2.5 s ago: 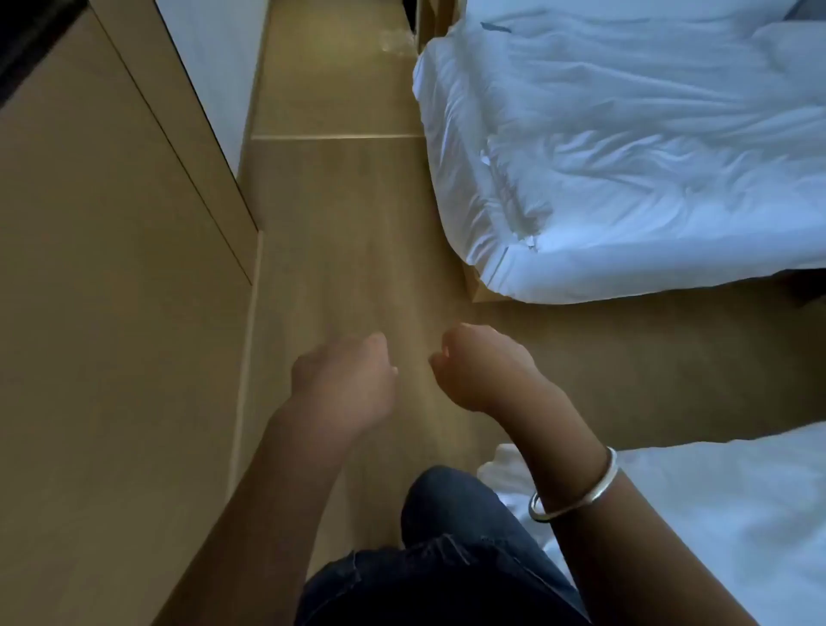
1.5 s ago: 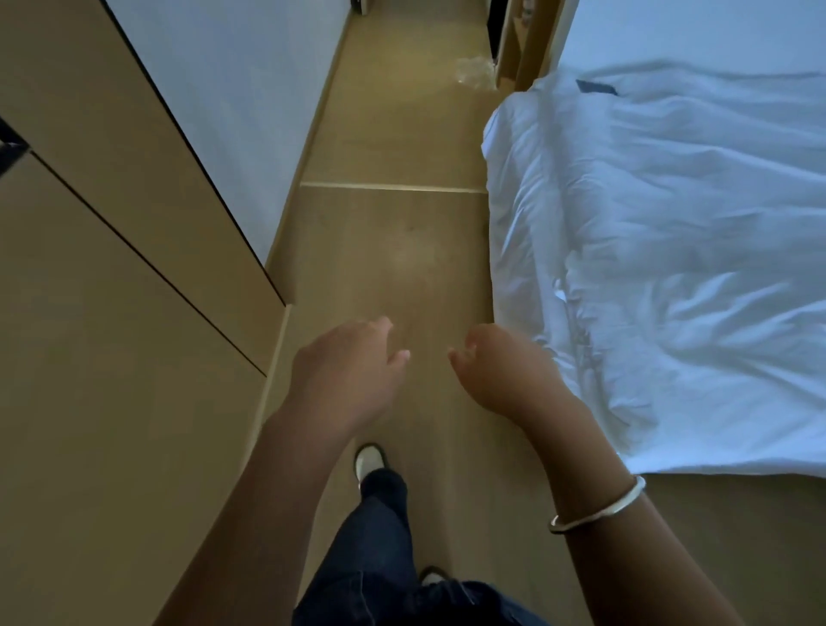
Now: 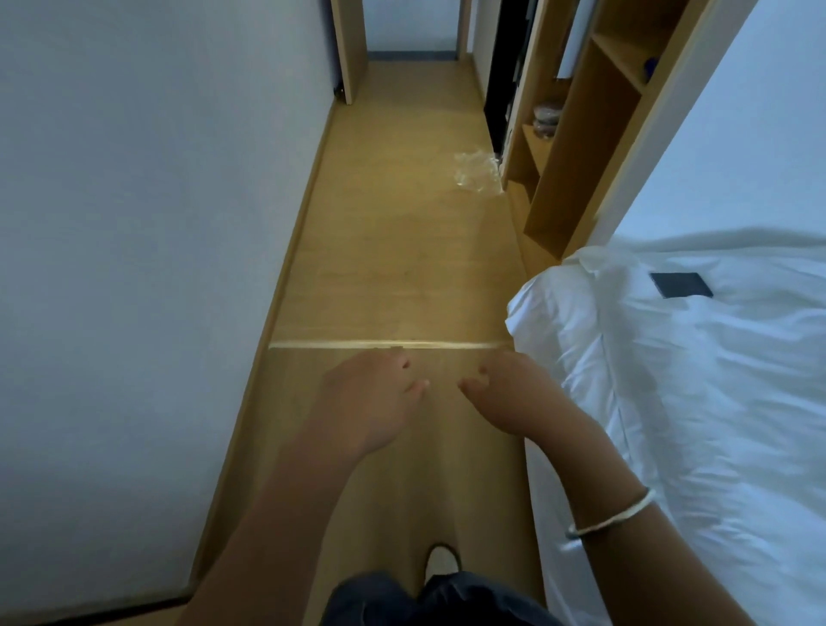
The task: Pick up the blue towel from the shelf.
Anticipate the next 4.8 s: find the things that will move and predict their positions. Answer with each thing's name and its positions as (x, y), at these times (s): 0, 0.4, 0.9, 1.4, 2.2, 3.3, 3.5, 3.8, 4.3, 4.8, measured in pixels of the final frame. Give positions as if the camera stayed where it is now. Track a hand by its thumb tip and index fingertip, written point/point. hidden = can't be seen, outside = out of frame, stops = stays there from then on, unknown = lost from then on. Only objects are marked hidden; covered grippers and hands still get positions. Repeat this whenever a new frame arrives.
blue towel: (650, 67) (650, 67) (650, 67) (650, 67) (650, 67) (692, 79) (693, 85) (696, 87) (695, 84) (662, 67)
left hand: (429, 370)/(410, 362) (430, 251)/(421, 248) (406, 131)/(402, 134) (448, 102)/(445, 107) (578, 34)/(579, 40) (639, 18)/(645, 29) (634, 29)/(638, 42) (642, 26)/(651, 37) (643, 23)/(651, 34) (667, 36)/(689, 34)
right hand: (457, 371)/(474, 372) (447, 264)/(459, 270) (420, 144)/(434, 152) (457, 115)/(467, 126) (589, 43)/(595, 55) (667, 62)/(696, 62) (673, 69)/(703, 64) (682, 69)/(707, 66) (686, 65)/(703, 64) (643, 63)/(654, 58)

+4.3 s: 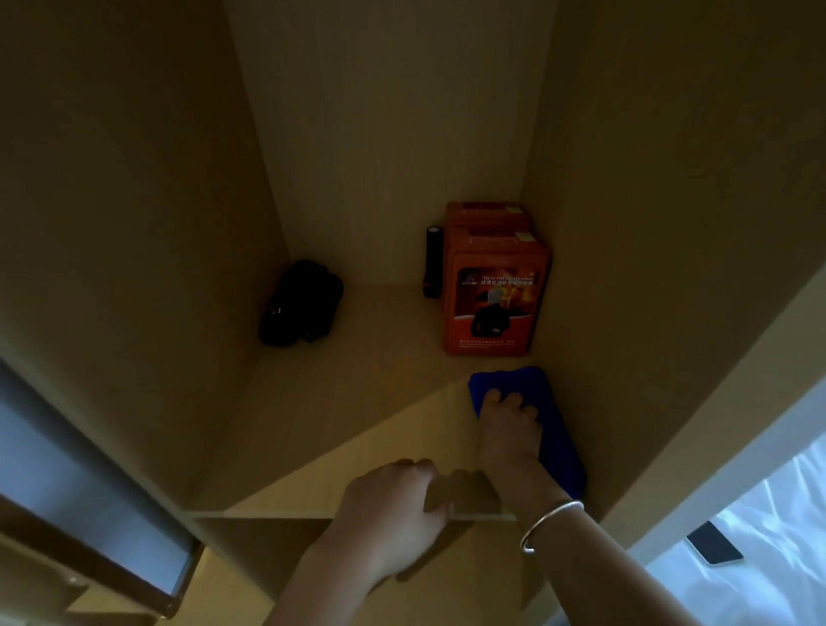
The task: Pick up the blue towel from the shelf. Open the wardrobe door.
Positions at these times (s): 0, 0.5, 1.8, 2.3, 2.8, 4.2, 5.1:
blue towel: (534, 423) (487, 455) (430, 606) outside hidden hidden hidden
framed mirror wardrobe door: (80, 490) (80, 490) (80, 490) (80, 490) outside hidden outside
left hand: (462, 486)/(452, 464) (432, 425)/(441, 390) outside/(379, 566) outside outside unknown
right hand: (493, 419)/(497, 395) (468, 485)/(444, 455) (386, 594)/(371, 545) outside outside unknown

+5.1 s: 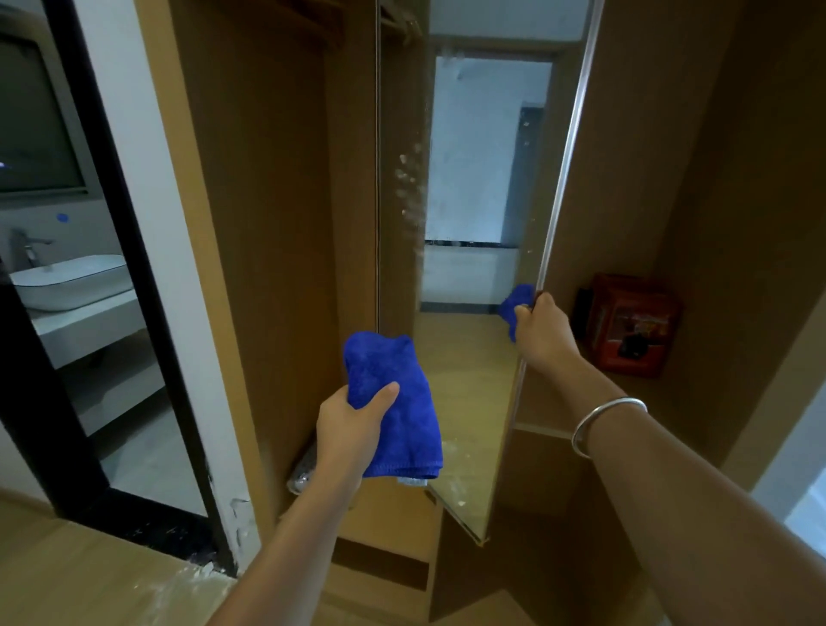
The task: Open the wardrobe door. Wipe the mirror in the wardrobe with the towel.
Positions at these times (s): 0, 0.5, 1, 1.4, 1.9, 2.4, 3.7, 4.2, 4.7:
blue towel: (395, 408) (374, 382) (379, 323) (392, 314) (379, 326) (420, 330) (382, 2) outside outside
framed mirror wardrobe door: (475, 245) (462, 236) (464, 243) (462, 238) (456, 236) (452, 221) (452, 221) (452, 130) (452, 38)
left hand: (394, 379)/(386, 393) (374, 357)/(366, 368) (380, 302)/(375, 305) (396, 286)/(390, 288) (384, 302)/(378, 303) (425, 295)/(420, 297) outside unknown
right hand: (519, 306)/(524, 308) (546, 283)/(549, 290) (546, 277)/(546, 281) (547, 278)/(546, 284) (546, 281)/(565, 278) (469, 282)/(461, 311) outside outside outside

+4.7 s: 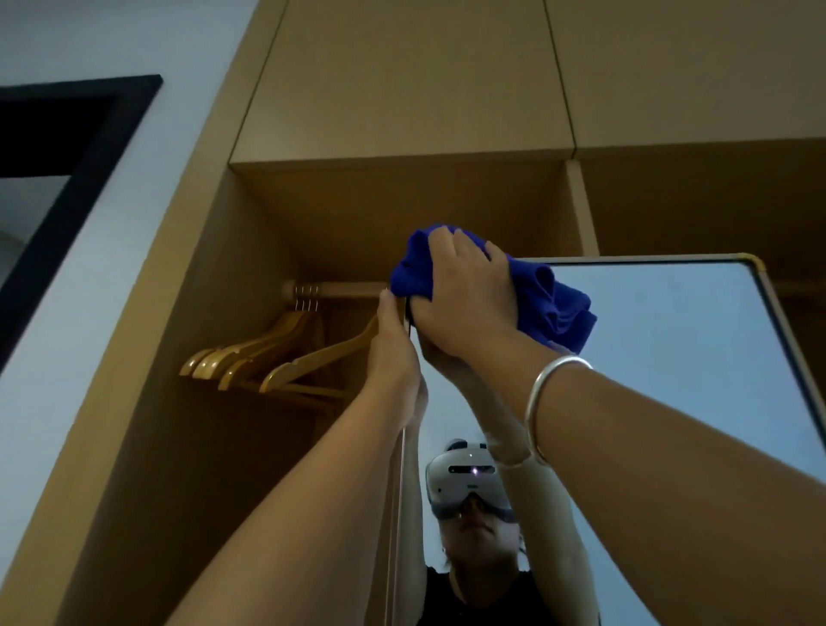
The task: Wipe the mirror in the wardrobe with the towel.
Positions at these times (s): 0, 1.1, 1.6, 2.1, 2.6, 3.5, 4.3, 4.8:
blue towel: (501, 287) (537, 317) (603, 346) (525, 319) (518, 369) (524, 395) (514, 367) (519, 345)
framed mirror wardrobe door: (613, 503) (603, 538) (602, 553) (592, 537) (598, 536) (604, 548) (618, 590) (617, 577)
left hand: (391, 282)/(415, 293) (390, 288)/(402, 315) (385, 290)/(430, 322) (404, 287)/(408, 316) (401, 302)/(455, 330) (404, 314)/(452, 343) (389, 326)/(441, 341) (395, 326)/(429, 350)
right hand: (415, 286)/(421, 246) (441, 323)/(451, 293) (542, 301)/(556, 279) (436, 308)/(442, 269) (412, 383)/(405, 342) (412, 402)/(408, 361) (411, 378)/(410, 337) (428, 363)/(416, 315)

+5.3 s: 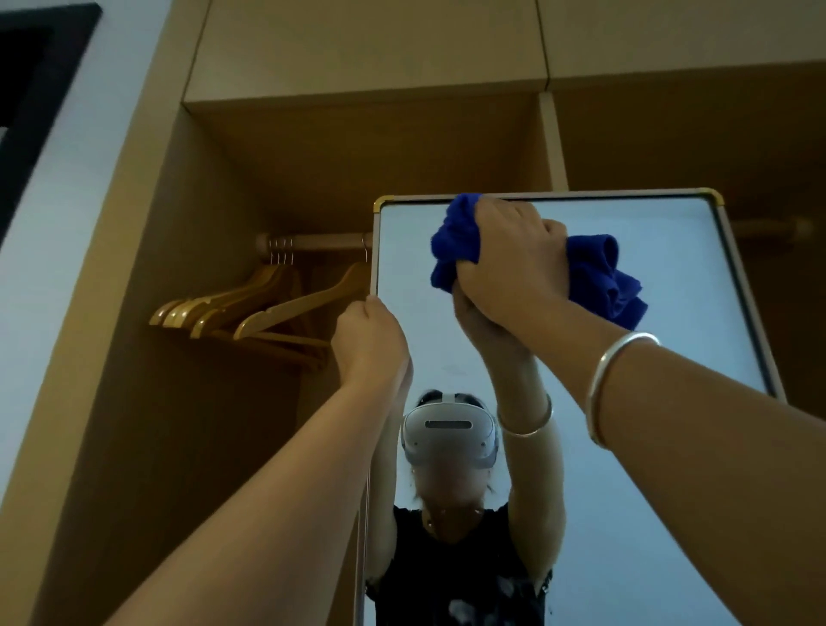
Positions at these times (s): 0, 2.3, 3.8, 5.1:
blue towel: (542, 265) (481, 251) (501, 317) (580, 302)
framed mirror wardrobe door: (568, 478) (569, 475) (576, 508) (572, 489)
left hand: (366, 300)/(374, 315) (371, 305)/(382, 323) (356, 302)/(399, 319) (371, 333)/(380, 350)
right hand: (464, 251)/(471, 218) (357, 251)/(391, 215) (393, 344)/(416, 316) (504, 226)/(545, 223)

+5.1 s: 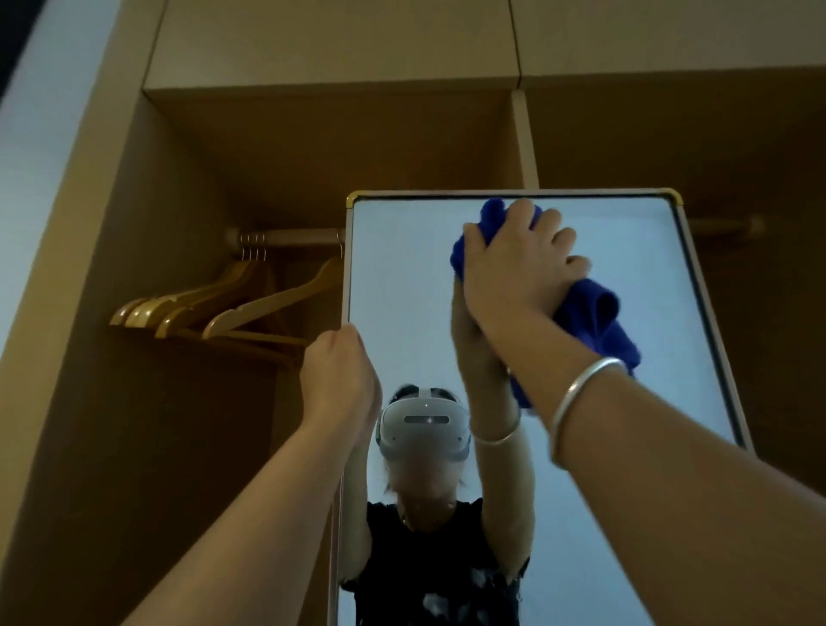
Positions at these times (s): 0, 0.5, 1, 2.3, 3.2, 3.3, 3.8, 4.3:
blue towel: (550, 297) (513, 251) (578, 268) (676, 271) (675, 288) (671, 294) (662, 291) (593, 292)
framed mirror wardrobe door: (542, 478) (537, 470) (532, 463) (531, 462) (540, 469) (540, 470) (538, 471) (547, 479)
right hand: (477, 222)/(516, 219) (407, 227)/(430, 202) (512, 189)/(551, 188) (618, 184)/(658, 174) (618, 198)/(671, 191) (594, 211)/(644, 198) (603, 201)/(655, 196) (494, 318)/(518, 283)

